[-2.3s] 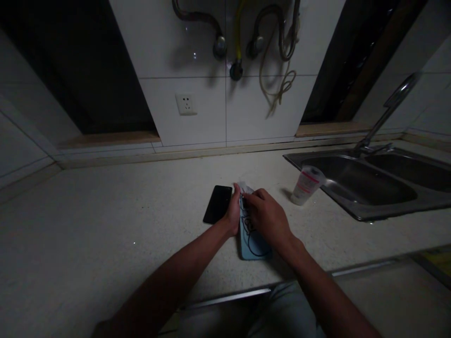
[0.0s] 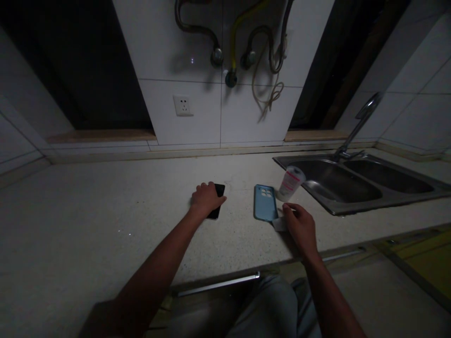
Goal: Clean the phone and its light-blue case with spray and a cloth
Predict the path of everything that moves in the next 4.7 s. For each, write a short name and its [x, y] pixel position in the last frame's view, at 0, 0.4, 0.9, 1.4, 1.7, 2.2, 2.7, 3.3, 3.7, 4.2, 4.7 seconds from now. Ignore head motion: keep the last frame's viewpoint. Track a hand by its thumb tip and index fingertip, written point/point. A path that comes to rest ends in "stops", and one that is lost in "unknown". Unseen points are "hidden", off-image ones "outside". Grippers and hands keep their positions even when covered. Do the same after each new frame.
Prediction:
white smartphone with black screen: [215, 201] [214, 199] [230, 198] [235, 198] [237, 199] [235, 199] [234, 195] [236, 199] [232, 195] stops
small grey cleaning cloth: [280, 224] [280, 227] [282, 232] [283, 229] [272, 193] [223, 179] [223, 205] [232, 172] [230, 182] [222, 211] [234, 177]
left hand: [225, 197]/[213, 188] [223, 198]/[213, 188] [237, 188]/[234, 185] [220, 179]/[241, 184] [220, 179]/[243, 184] [218, 177]/[239, 180] [216, 178]/[241, 184] [223, 178]/[242, 182] [222, 180]/[239, 183] [217, 180]/[235, 180] [224, 178]/[240, 182]
right hand: [284, 204]/[282, 206] [283, 209]/[281, 209] [287, 213]/[284, 212] [289, 209]/[285, 210] [277, 190]/[278, 183] [232, 194]/[219, 188] [234, 219]/[222, 216] [230, 192]/[227, 180] [234, 203]/[228, 194] [234, 220]/[226, 221] [236, 198]/[231, 185]

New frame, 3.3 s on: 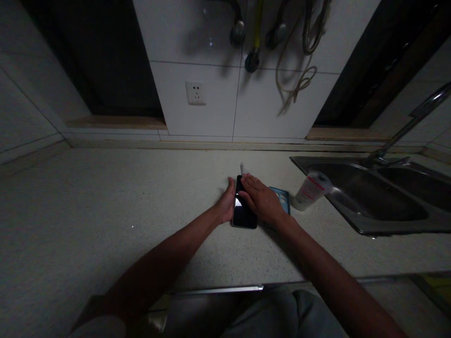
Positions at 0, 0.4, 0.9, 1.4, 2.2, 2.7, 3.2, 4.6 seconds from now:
white smartphone with black screen: [245, 203] [241, 197] [239, 194] [242, 198] [240, 195] [237, 194] [237, 194] [238, 199]
small grey cleaning cloth: [243, 172] [239, 183] [228, 215] [245, 178] [231, 219] [236, 211] [229, 214] [241, 191]
left hand: [232, 177]/[253, 183] [230, 178]/[249, 184] [226, 178]/[245, 180] [234, 177]/[251, 183] [227, 176]/[248, 181] [223, 177]/[244, 180] [222, 178]/[242, 181] [233, 179]/[245, 185]
right hand: [239, 194]/[237, 180] [243, 207]/[236, 195] [241, 227]/[232, 227] [245, 201]/[240, 186] [241, 228]/[230, 222] [247, 218]/[241, 212] [239, 220]/[233, 216] [252, 197]/[241, 185]

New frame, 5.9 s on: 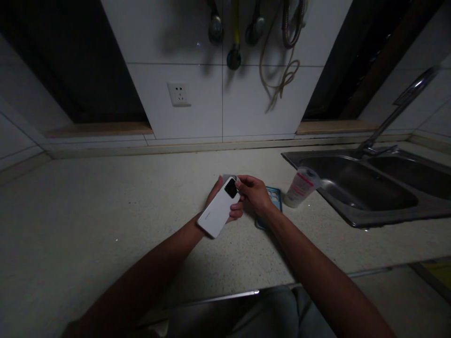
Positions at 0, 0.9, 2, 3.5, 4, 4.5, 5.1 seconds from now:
white smartphone with black screen: [219, 207] [230, 211] [229, 206] stops
small grey cleaning cloth: [232, 178] [232, 180] [225, 185] [223, 183] [224, 182] [234, 181] [221, 188]
left hand: [222, 177]/[239, 189] [228, 184]/[239, 190] [219, 179]/[234, 179] [217, 178]/[238, 181] [218, 177]/[242, 183] [218, 179]/[239, 186] [215, 177]/[235, 178]
right hand: [235, 182]/[234, 181] [239, 185]/[234, 182] [232, 197]/[225, 194] [227, 202]/[223, 192] [225, 203]/[220, 192] [234, 191]/[232, 188] [221, 206]/[216, 195]

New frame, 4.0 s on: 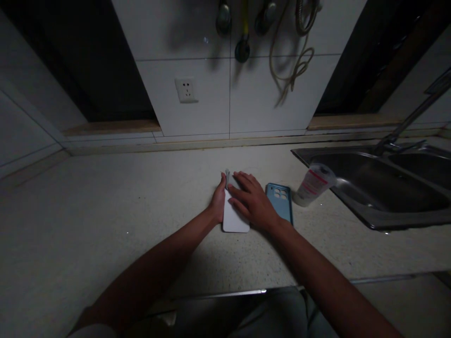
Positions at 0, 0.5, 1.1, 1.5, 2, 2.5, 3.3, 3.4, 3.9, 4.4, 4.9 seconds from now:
white smartphone with black screen: [236, 205] [237, 203] [234, 202] [238, 205] [236, 202] [236, 202] [234, 196] [234, 196] [234, 199] stops
small grey cleaning cloth: [230, 178] [241, 177] [228, 184] [241, 170] [230, 183] [231, 188] [225, 212] [225, 214] [235, 215] [221, 219] [235, 184]
left hand: [225, 173]/[249, 179] [224, 175]/[246, 182] [222, 173]/[242, 174] [224, 173]/[248, 174] [223, 173]/[239, 172] [225, 173]/[240, 172] [221, 172]/[234, 170] [221, 173]/[234, 171] stops
right hand: [231, 199]/[226, 189] [241, 187]/[239, 184] [227, 202]/[222, 191] [236, 189]/[235, 174] [232, 199]/[227, 193] [234, 199]/[231, 198] [224, 225]/[224, 221] [224, 226]/[225, 222] [239, 228]/[242, 226] [221, 230]/[223, 228] [238, 192]/[238, 191]

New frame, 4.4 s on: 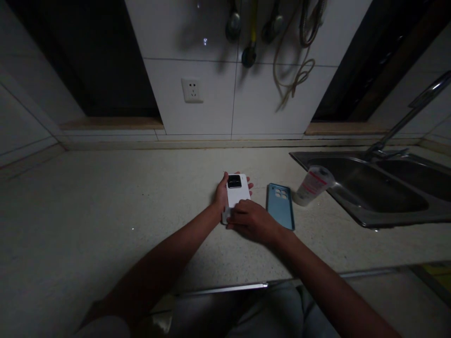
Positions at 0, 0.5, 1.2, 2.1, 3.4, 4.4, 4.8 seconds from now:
small grey cleaning cloth: [228, 216] [240, 184] [248, 180] [236, 214] [247, 180] [232, 188] [228, 195]
left hand: [226, 173]/[241, 172] [229, 171]/[241, 174] [229, 172]/[242, 173] [222, 173]/[236, 172] [232, 173]/[251, 179] [227, 175]/[242, 177] [229, 177]/[236, 179]
right hand: [228, 226]/[229, 224] [243, 191]/[242, 190] [250, 191]/[245, 188] [244, 222]/[243, 220] [254, 191]/[247, 186] [241, 208]/[230, 201] [235, 236]/[230, 208]

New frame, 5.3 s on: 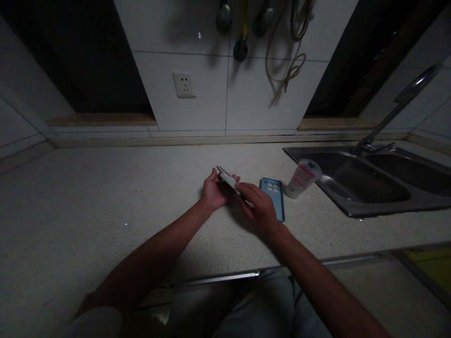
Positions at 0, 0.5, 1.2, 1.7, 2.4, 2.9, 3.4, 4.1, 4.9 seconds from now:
white smartphone with black screen: [231, 184] [233, 183] [226, 181] [226, 181] [227, 180] [228, 180] [229, 180] [237, 189] [241, 189]
small grey cleaning cloth: [228, 179] [254, 191] [243, 191] [240, 196] [242, 193] [245, 194] [256, 185] hidden hidden
left hand: [217, 169]/[226, 172] [217, 165]/[231, 164] [218, 171]/[228, 167] [217, 170]/[226, 167] [217, 170]/[226, 166] [217, 169]/[227, 164] [219, 170]/[228, 166] [226, 170]/[239, 170] [230, 176]/[244, 173]
right hand: [239, 198]/[231, 187] [243, 191]/[244, 182] [243, 192]/[244, 187] [239, 197]/[244, 191] [240, 194]/[243, 190] [243, 196]/[244, 192] [267, 183]/[267, 182] [285, 174]/[283, 183] [275, 200]/[278, 199]

